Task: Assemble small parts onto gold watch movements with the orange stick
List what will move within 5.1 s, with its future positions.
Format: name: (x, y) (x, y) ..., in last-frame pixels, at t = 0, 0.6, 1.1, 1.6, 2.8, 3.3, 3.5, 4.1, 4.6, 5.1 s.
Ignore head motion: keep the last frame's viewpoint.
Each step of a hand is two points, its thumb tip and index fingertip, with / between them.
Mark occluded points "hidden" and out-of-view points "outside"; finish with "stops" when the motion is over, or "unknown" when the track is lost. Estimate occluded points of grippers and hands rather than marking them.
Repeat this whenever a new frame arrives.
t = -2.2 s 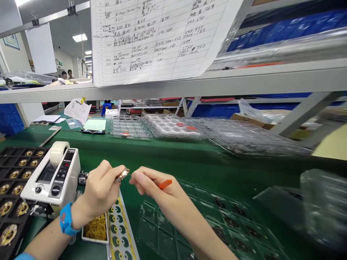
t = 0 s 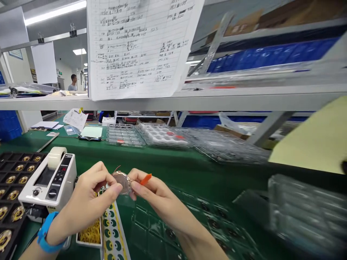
orange stick: (146, 179) (147, 178) (145, 178) (144, 185) (115, 167) (138, 160) (146, 171) (163, 185) (129, 197) (149, 194)
gold watch movement: (121, 182) (123, 184) (121, 180) (118, 190) hidden (119, 170) stops
gold watch movement: hidden hidden hidden hidden outside outside (53, 168) (109, 158) (101, 156) (111, 163)
yellow backing film ring: hidden hidden hidden hidden hidden hidden hidden (106, 159) (99, 159) (110, 164)
left hand: (118, 182)/(115, 196) (116, 179)/(113, 193) (109, 174)/(100, 185) (129, 197)/(129, 186) outside (5, 181)/(1, 188) (50, 163)/(47, 160) (103, 160)/(109, 150) (98, 157)/(103, 147) (109, 162)/(111, 152)
right hand: (132, 178)/(134, 196) (133, 178)/(132, 193) (130, 175)/(131, 192) (128, 184)/(132, 202) (110, 165)/(118, 174) (127, 152)/(130, 167) (148, 155)/(138, 172) (136, 174)/(130, 178) (127, 194)/(110, 190) (128, 178)/(118, 173)

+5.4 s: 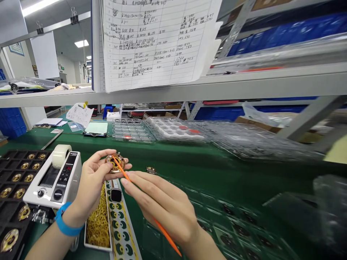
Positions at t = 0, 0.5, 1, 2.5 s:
orange stick: (146, 205) (237, 199) (160, 214) (150, 171)
gold watch movement: (116, 162) (121, 171) (118, 174) (101, 152)
yellow backing film ring: (115, 164) (120, 170) hidden (119, 171)
left hand: (116, 159)/(116, 153) (134, 172)/(124, 165) (126, 171)/(125, 170) (106, 159)/(103, 144)
right hand: (132, 189)/(119, 186) (191, 174)/(162, 176) (132, 179)/(129, 181) (126, 175)/(127, 180)

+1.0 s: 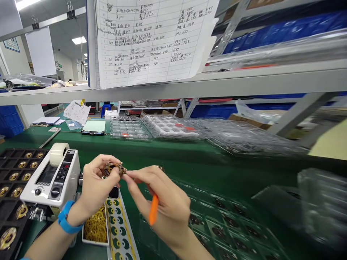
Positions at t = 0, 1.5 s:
orange stick: (154, 208) (145, 167)
gold watch movement: (114, 170) (97, 150)
left hand: (122, 168)/(121, 166) (102, 157)/(100, 141)
right hand: (128, 175)/(125, 177) (122, 171)/(124, 176)

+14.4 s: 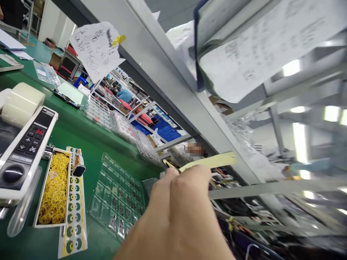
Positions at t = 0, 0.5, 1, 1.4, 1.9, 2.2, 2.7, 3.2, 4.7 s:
orange stick: hidden hidden (137, 217) (122, 189) (193, 198) (219, 213) (216, 195) (198, 199) (164, 181)
gold watch movement: hidden hidden (150, 170) (139, 143) (159, 165) (166, 159) (169, 174) (168, 174) (145, 165)
small black disc part: hidden hidden hidden hidden (160, 174) (179, 174) (173, 176) (168, 174) (143, 161)

